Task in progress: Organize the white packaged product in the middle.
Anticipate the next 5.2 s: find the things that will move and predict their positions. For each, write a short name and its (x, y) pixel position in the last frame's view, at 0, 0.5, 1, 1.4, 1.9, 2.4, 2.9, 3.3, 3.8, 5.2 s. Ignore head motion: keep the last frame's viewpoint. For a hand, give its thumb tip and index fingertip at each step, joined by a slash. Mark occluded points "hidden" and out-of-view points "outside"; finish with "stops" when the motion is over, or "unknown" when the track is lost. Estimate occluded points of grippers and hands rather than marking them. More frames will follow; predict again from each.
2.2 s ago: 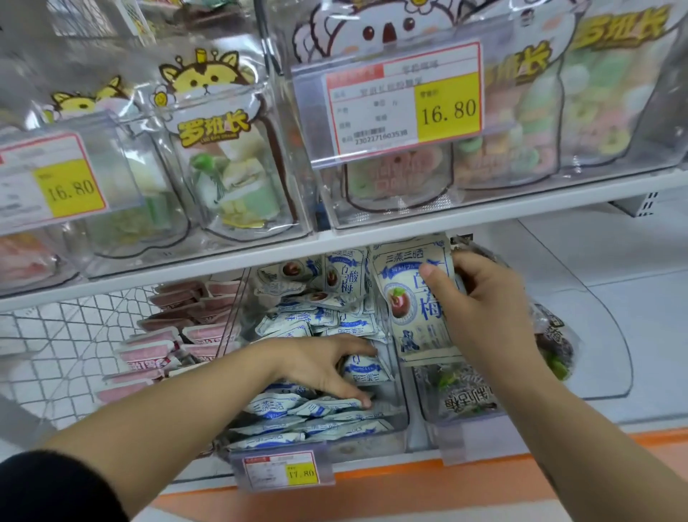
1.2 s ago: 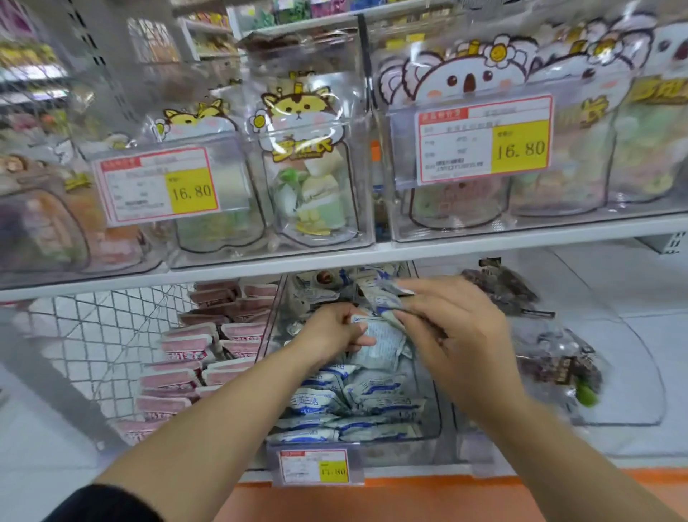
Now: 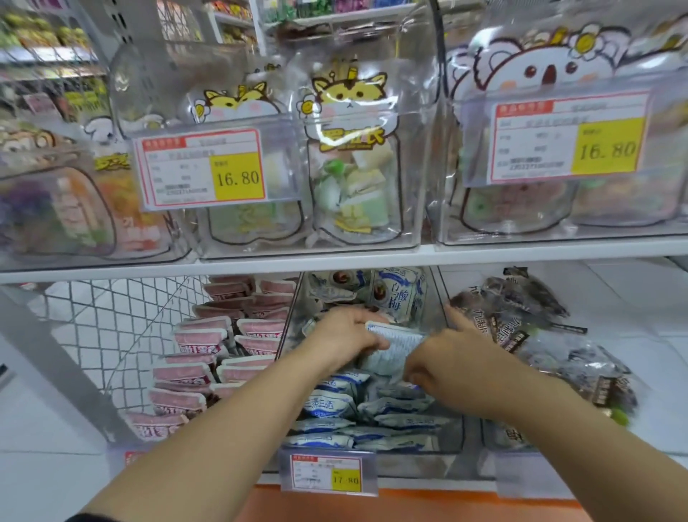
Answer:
white and blue plum packet: (391, 350) (400, 299) (397, 329) (391, 355) hidden hidden hidden hidden hidden hidden
white and blue plum packet: hidden hidden hidden hidden hidden hidden (322, 309) (274, 395) (224, 343) (197, 347)
left hand: (384, 344)/(389, 328) (380, 331)/(394, 328) (297, 343)/(318, 326) (289, 347)/(312, 330) (290, 339)/(311, 316) (284, 336)/(306, 315) (245, 316)/(260, 295) (274, 371)/(290, 346) (229, 340)/(224, 321) (211, 333)/(194, 318)
right hand: (404, 359)/(398, 366) (395, 304)/(407, 332) (396, 323)/(407, 322) (396, 351)/(398, 353) (383, 342)/(378, 327) (353, 337)/(344, 306) (352, 299)/(355, 304) (309, 361)/(301, 347) (324, 303)/(320, 283) (332, 319)/(337, 312)

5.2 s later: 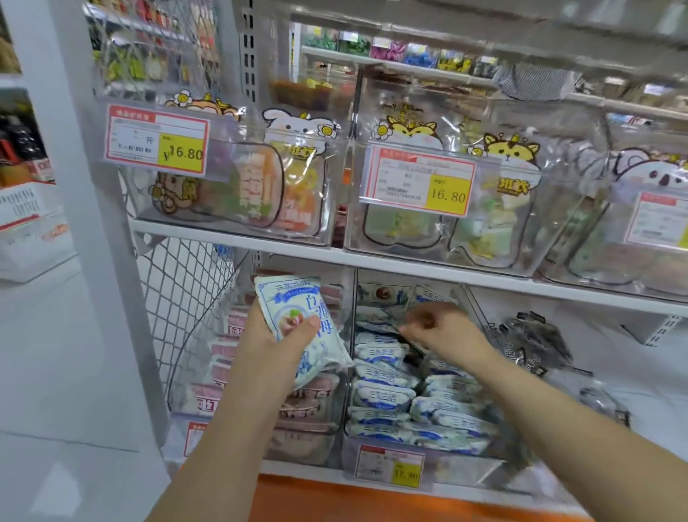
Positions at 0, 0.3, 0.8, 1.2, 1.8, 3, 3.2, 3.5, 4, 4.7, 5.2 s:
white and blue plum packet: (303, 328) (313, 321) (328, 337) (335, 345) (391, 345) (300, 304) (303, 302) (312, 305) (315, 305) (309, 303) (314, 306)
white and blue plum packet: hidden hidden (406, 345) (373, 358) (422, 359) (302, 301) (305, 300) (314, 303) (317, 303) (311, 301) (316, 304)
left hand: (317, 317)/(305, 301) (322, 307)/(311, 298) (324, 317)/(294, 274) (338, 320)/(322, 276) (432, 376)/(373, 282) (318, 290)/(254, 251) (317, 292)/(256, 251) (327, 299)/(268, 254) (333, 299)/(277, 254) (324, 298)/(275, 252) (329, 298)/(270, 251)
right hand: (398, 327)/(399, 322) (401, 336)/(407, 327) (413, 325)/(422, 341) (370, 328)/(352, 320) (425, 351)/(425, 316) (372, 330)/(373, 310) (374, 302)/(379, 302) (451, 318)/(438, 312) (368, 334)/(372, 323) (404, 317)/(410, 300) (376, 307)/(369, 308)

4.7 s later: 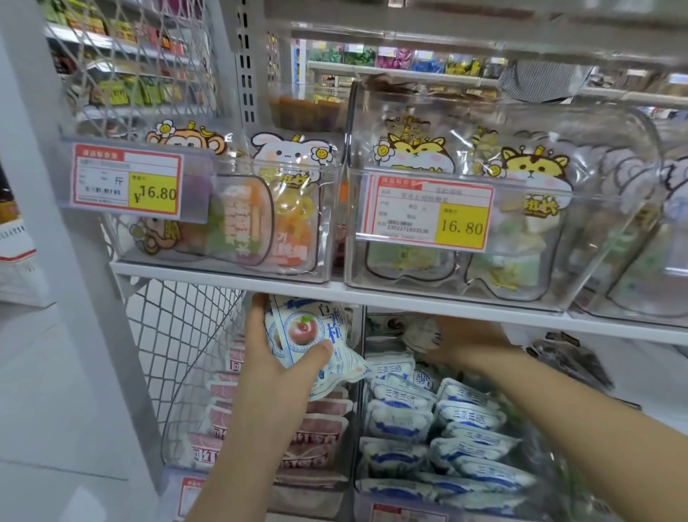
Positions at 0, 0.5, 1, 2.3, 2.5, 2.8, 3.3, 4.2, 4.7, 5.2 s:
white and blue plum packet: (312, 342) (318, 346) (325, 349) (427, 370) (425, 373) (424, 381) (424, 375) (404, 377) stops
white and blue plum packet: (314, 340) (320, 344) (328, 347) (430, 364) (428, 367) (428, 376) (425, 364) (412, 367) (403, 364) (402, 367)
left hand: (327, 337)/(273, 286) (333, 336)/(268, 285) (347, 346)/(312, 323) (421, 388)/(414, 334) (420, 391)/(407, 344) (432, 393)/(424, 335) (404, 385)/(397, 337) (422, 377)/(407, 354) (398, 389)/(399, 370) (410, 391)/(387, 325)
right hand: (420, 345)/(426, 324) (388, 336)/(382, 335) (397, 396)/(398, 407) (434, 382)/(425, 338) (430, 385)/(416, 347) (420, 402)/(415, 391) (428, 393)/(421, 344) (403, 376)/(398, 351) (409, 336)/(420, 320) (391, 343)/(387, 362)

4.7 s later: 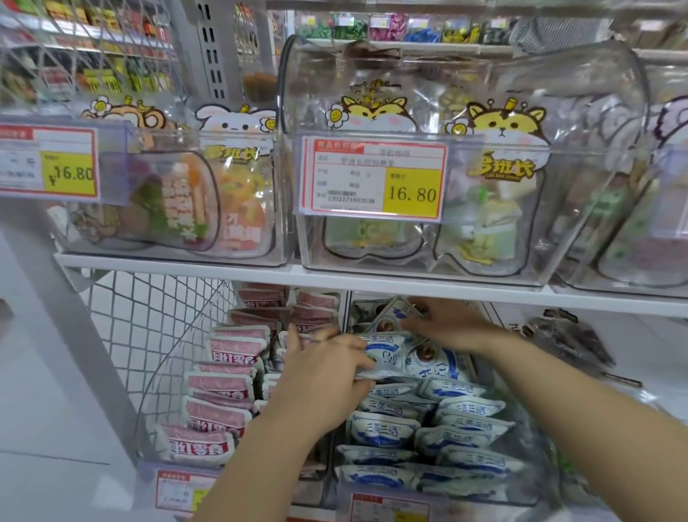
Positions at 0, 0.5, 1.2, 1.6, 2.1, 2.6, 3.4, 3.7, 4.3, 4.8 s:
white and blue plum packet: hidden hidden hidden hidden (369, 323) (402, 321) (325, 361) (280, 344) (273, 332) (279, 333)
left hand: (379, 374)/(382, 354) (390, 375)/(368, 309) (383, 378)/(376, 341) (381, 378)/(376, 339) (380, 375)/(382, 325) (379, 377)/(386, 352) (337, 345)/(331, 321) (288, 332)/(284, 318) (279, 317)/(274, 300) (289, 317)/(281, 301)
right hand: (393, 319)/(408, 302) (372, 326)/(369, 347) (363, 328)/(381, 339) (359, 338)/(385, 343) (376, 329)/(368, 325) (429, 308)/(436, 311) (385, 380)/(356, 383) (372, 307)/(374, 319) (360, 352)/(368, 337) (354, 358)/(364, 327)

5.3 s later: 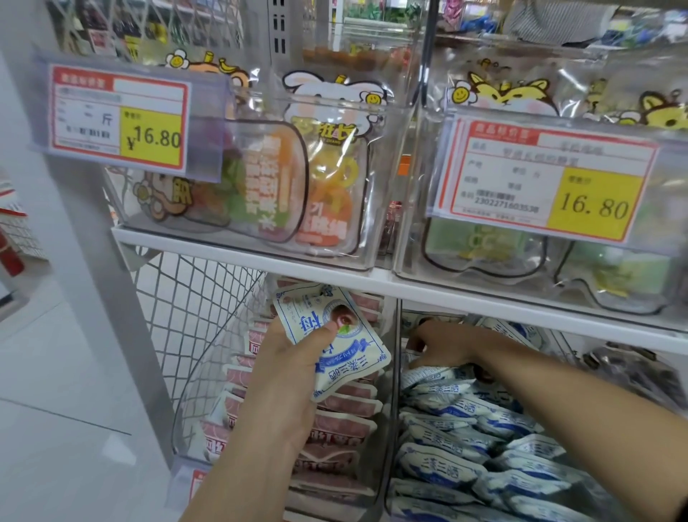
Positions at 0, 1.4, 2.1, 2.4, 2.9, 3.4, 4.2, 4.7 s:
white and blue plum packet: (331, 337) (336, 338) (360, 361) (404, 429) (433, 439) (428, 442) hidden hidden
white and blue plum packet: hidden (429, 323) (497, 394) (479, 446) (491, 451) (502, 500) (385, 406) (338, 351)
left hand: (343, 321)/(336, 303) (347, 321)/(339, 303) (357, 350)/(362, 322) (411, 389)/(442, 381) (473, 473)/(485, 386) (455, 434)/(469, 418) (381, 379)/(377, 354) (330, 319)/(315, 313)
right hand: (401, 367)/(424, 364) (452, 307)/(440, 314) (513, 389)/(570, 409) (503, 448)/(569, 493) (489, 463)/(486, 407) (506, 505)/(495, 462) (469, 373)/(450, 389) (406, 368)/(405, 336)

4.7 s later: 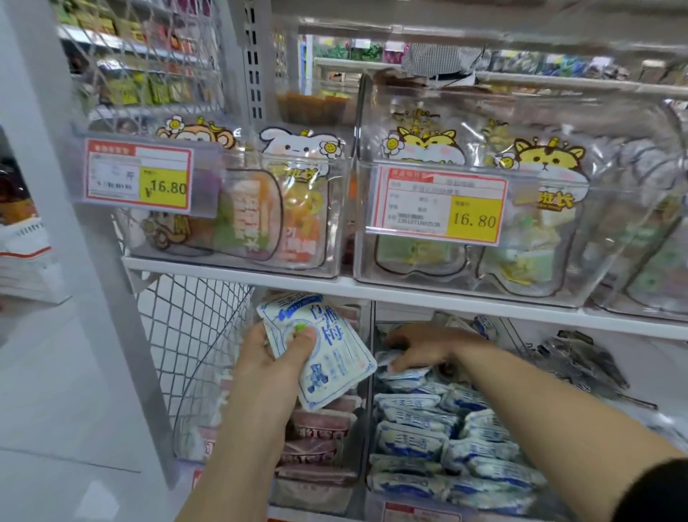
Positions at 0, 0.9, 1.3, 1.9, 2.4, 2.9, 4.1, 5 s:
white and blue plum packet: (317, 350) (325, 351) (324, 352) (321, 352) (319, 353) (399, 440) (399, 322) (400, 335)
left hand: (310, 323)/(296, 319) (320, 328)/(315, 321) (321, 329)/(314, 322) (318, 331)/(311, 324) (316, 332)/(308, 323) (416, 429)/(402, 384) (385, 394)/(384, 360) (384, 383)/(385, 351)
right hand: (383, 368)/(383, 341) (395, 332)/(394, 348) (412, 326)/(413, 321) (406, 304)/(409, 316) (407, 320)/(409, 325) (424, 445)/(391, 392) (387, 337)/(393, 307) (429, 346)/(418, 329)

